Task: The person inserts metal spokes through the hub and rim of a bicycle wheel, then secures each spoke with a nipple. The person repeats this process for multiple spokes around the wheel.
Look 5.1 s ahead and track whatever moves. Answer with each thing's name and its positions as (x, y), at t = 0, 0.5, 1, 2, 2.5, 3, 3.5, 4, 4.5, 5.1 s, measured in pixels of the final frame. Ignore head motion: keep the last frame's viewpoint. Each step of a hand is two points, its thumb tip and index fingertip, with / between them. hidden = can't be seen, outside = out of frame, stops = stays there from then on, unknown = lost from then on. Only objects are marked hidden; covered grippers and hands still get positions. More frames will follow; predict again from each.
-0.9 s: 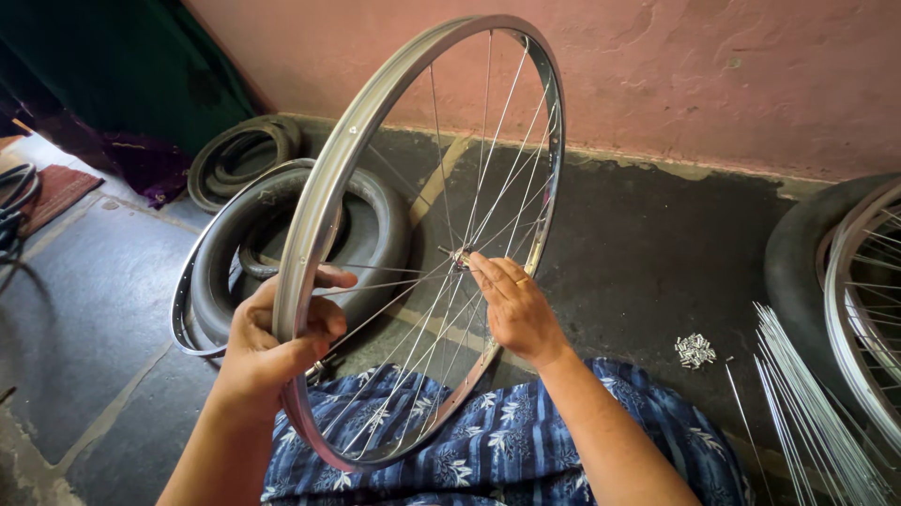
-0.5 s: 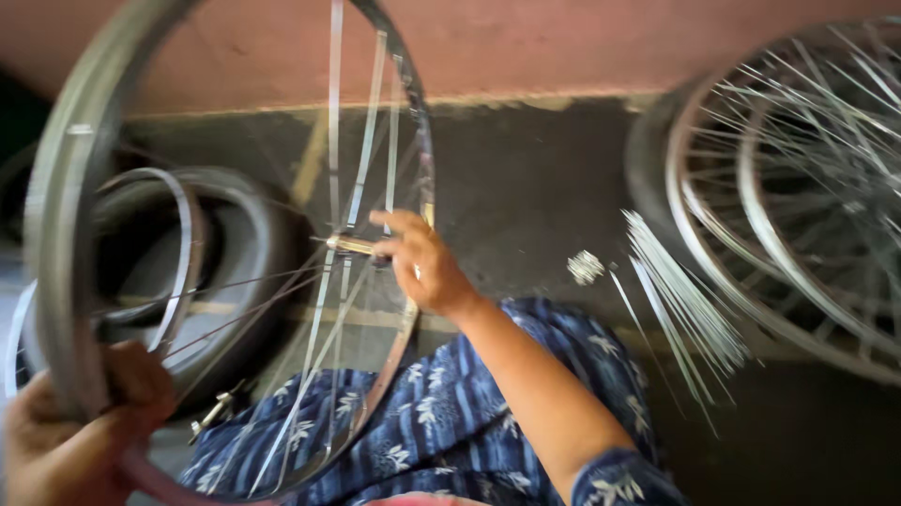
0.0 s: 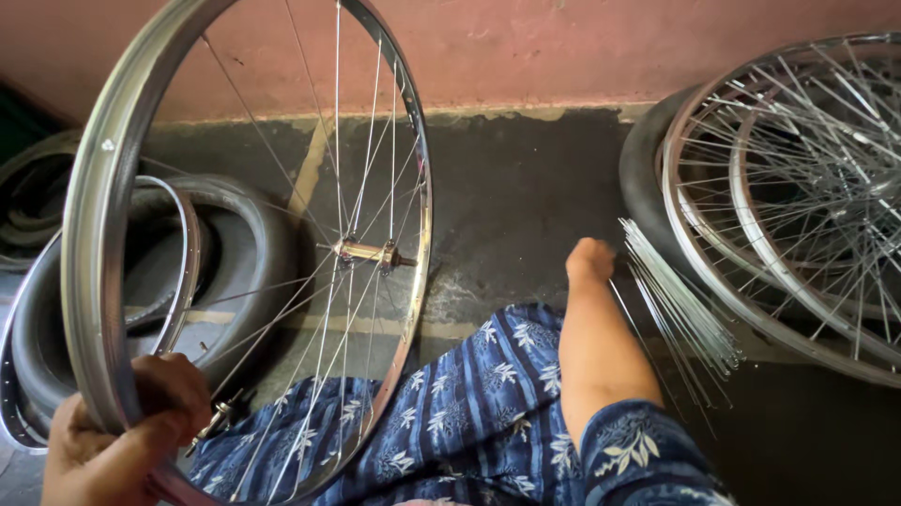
partly laced silver bicycle wheel: (282, 246) (283, 243) (273, 283) (311, 325) (280, 333) (262, 366) (262, 367) (258, 365) (266, 362) (311, 313)
small metal spoke nipple: hidden hidden hidden hidden hidden (373, 478) (361, 473) (359, 476) (375, 456) hidden
left hand: (165, 434)/(175, 415) (202, 422)/(216, 403) (270, 407)/(277, 393) (398, 433)/(404, 429) (359, 425)/(378, 410) (381, 421)/(399, 409) (386, 412)/(399, 401) (389, 412)/(398, 398) (388, 411)/(406, 407) (370, 420)/(391, 403)
right hand: (590, 242)/(588, 244) (597, 253)/(606, 253) (445, 323)/(444, 328) outside outside (389, 483)/(377, 485) (378, 476)/(364, 478) (388, 496)/(348, 499) (405, 494)/(380, 486) (441, 498)/(454, 427)

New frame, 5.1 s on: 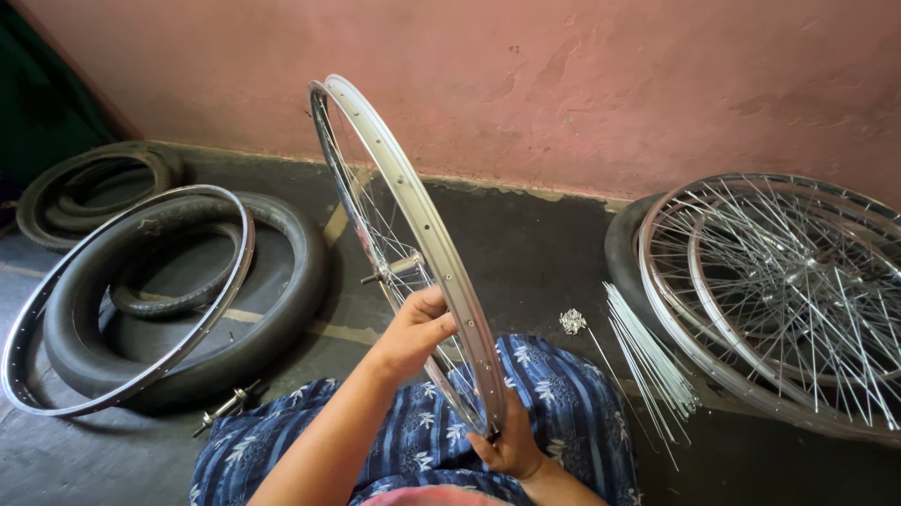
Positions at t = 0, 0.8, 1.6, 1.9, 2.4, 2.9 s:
left hand: (461, 318)/(472, 313) (464, 313)/(475, 319) (462, 319)/(473, 316) (460, 320)/(471, 313) (461, 335)/(460, 312) (501, 404)/(489, 345)
right hand: (471, 436)/(486, 381) (469, 433)/(476, 398) stops

